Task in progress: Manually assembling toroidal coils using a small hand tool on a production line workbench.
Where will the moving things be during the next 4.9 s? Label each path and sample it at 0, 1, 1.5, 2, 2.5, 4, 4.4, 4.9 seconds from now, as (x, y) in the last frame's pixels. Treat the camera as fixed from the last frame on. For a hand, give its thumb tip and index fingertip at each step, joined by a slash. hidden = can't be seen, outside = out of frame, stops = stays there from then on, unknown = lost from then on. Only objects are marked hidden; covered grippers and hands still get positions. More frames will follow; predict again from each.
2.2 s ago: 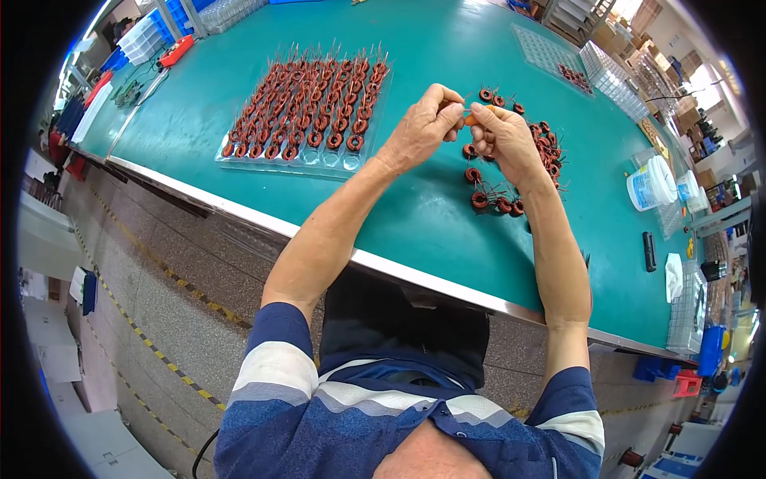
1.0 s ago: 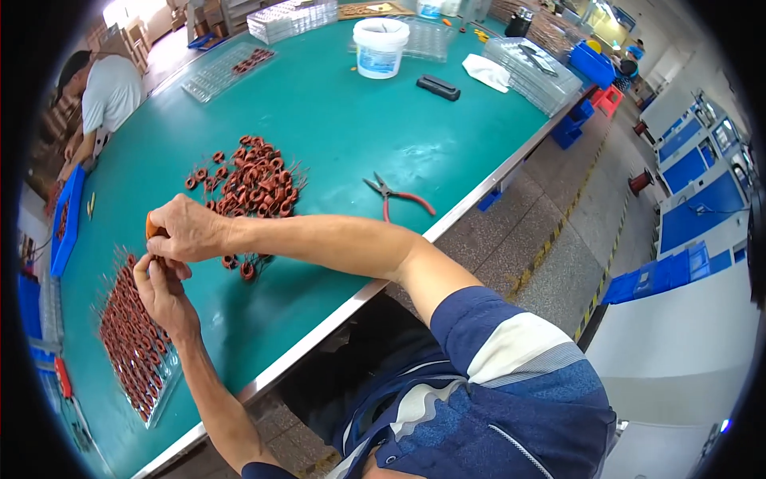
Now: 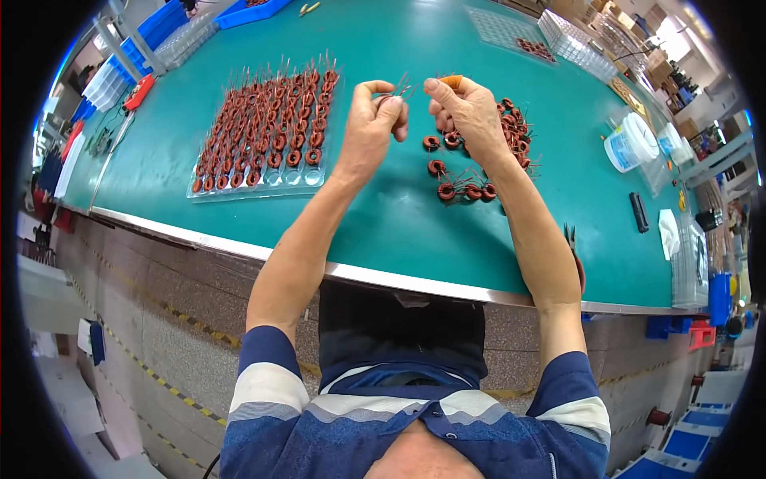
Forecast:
copper-wound toroidal coil: (385, 105) (401, 105) (406, 106) (279, 145) (272, 173) stops
left hand: (398, 96)/(396, 93) (413, 100)/(409, 97) (420, 104)/(420, 99) (432, 119)/(419, 105) (438, 118)/(427, 106) (419, 113)/(414, 110) (416, 117)/(412, 108) (392, 105)/(396, 105)
right hand: (431, 81)/(431, 93) (422, 92)/(424, 94) (426, 93)/(429, 83) (292, 123)/(290, 118) (286, 120)/(286, 111) (282, 162)/(283, 160) (327, 121)/(332, 115) (430, 144)/(446, 142)

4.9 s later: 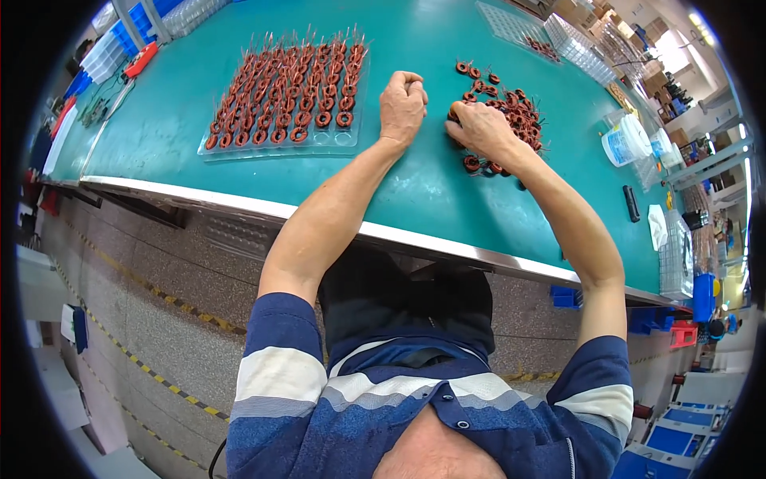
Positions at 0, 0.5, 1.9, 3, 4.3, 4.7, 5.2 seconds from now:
copper-wound toroidal coil: (455, 119) (459, 120) (431, 102) (462, 99) (464, 107) (454, 100) (454, 103)
left hand: (419, 81)/(421, 82) (461, 98)/(465, 107) (426, 84)/(429, 86) (474, 107)/(472, 99) (476, 105)/(477, 106) (464, 93)/(467, 99) (466, 100)/(462, 105)
right hand: (450, 121)/(465, 121) (472, 106)/(467, 112) (472, 85)/(455, 87) (490, 99)/(481, 109) (488, 106)/(481, 107) (489, 104)/(483, 96) (499, 98)/(486, 111)

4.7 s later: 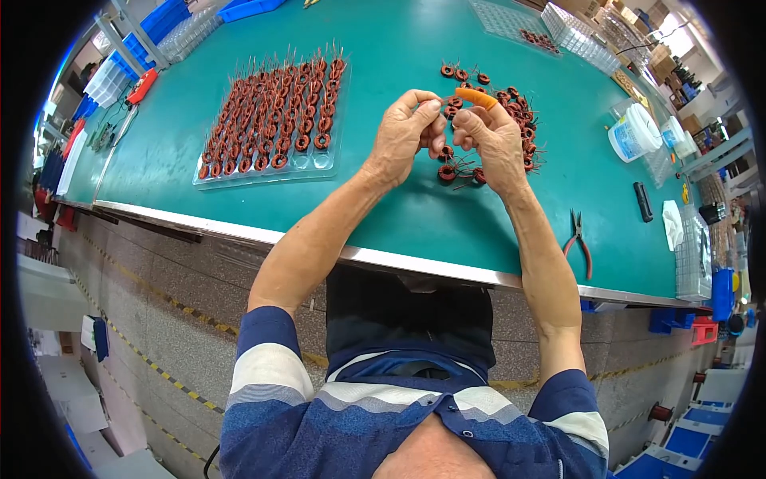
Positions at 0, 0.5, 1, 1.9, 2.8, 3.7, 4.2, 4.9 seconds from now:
copper-wound toroidal coil: (425, 111) (427, 114) (443, 127) (409, 110) (437, 129) (431, 120) (444, 93) (298, 159)
left hand: (436, 101)/(442, 107) (441, 108)/(439, 114) (458, 151)/(447, 130) (438, 115)/(413, 104) (452, 143)/(442, 127) (440, 115)/(444, 118) (445, 117)/(445, 114) (415, 99)/(416, 97)
right hand: (465, 110)/(462, 101) (477, 102)/(467, 116) (461, 118)/(462, 132) (469, 117)/(470, 126) (457, 121)/(461, 129) (469, 107)/(472, 100) (449, 80)/(446, 75) (394, 85)/(396, 73)

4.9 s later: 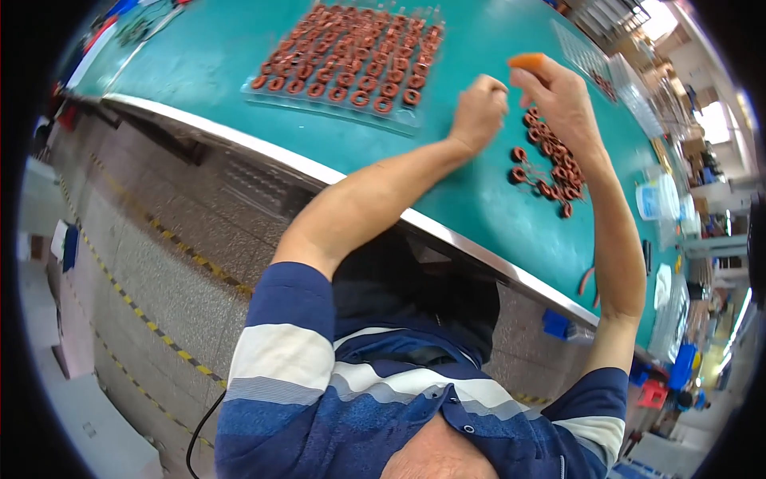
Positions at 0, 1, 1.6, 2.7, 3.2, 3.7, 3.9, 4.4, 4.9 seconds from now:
copper-wound toroidal coil: (518, 154) (529, 153) (541, 150) (541, 142) (539, 135) (542, 134) (544, 137) (540, 148) (543, 144)
left hand: (508, 98)/(507, 96) (536, 134)/(537, 144) (547, 141)/(547, 151) (549, 142)/(546, 148) (546, 136)/(547, 133) (551, 141)/(552, 131) (549, 148)/(553, 137) (550, 132)/(545, 160) (552, 146)/(547, 152)
right hand: (514, 81)/(515, 70) (546, 144)/(546, 137) (552, 147)/(557, 142) (562, 139)/(551, 138) (564, 135)/(554, 133) (561, 140)/(545, 143) (573, 144)/(558, 147) stops

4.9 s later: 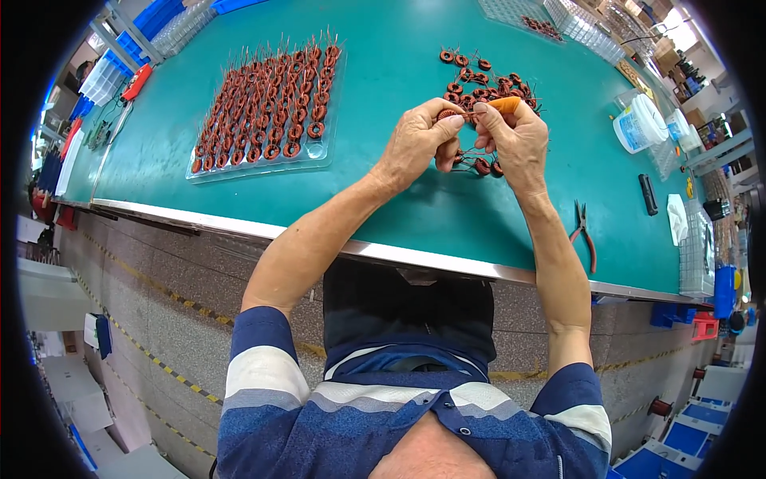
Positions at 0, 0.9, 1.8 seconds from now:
left hand: (462, 116)/(465, 124) (455, 111)/(459, 122) (465, 133)/(456, 123)
right hand: (479, 104)/(479, 111) (480, 104)/(475, 108) (473, 116)/(475, 128)

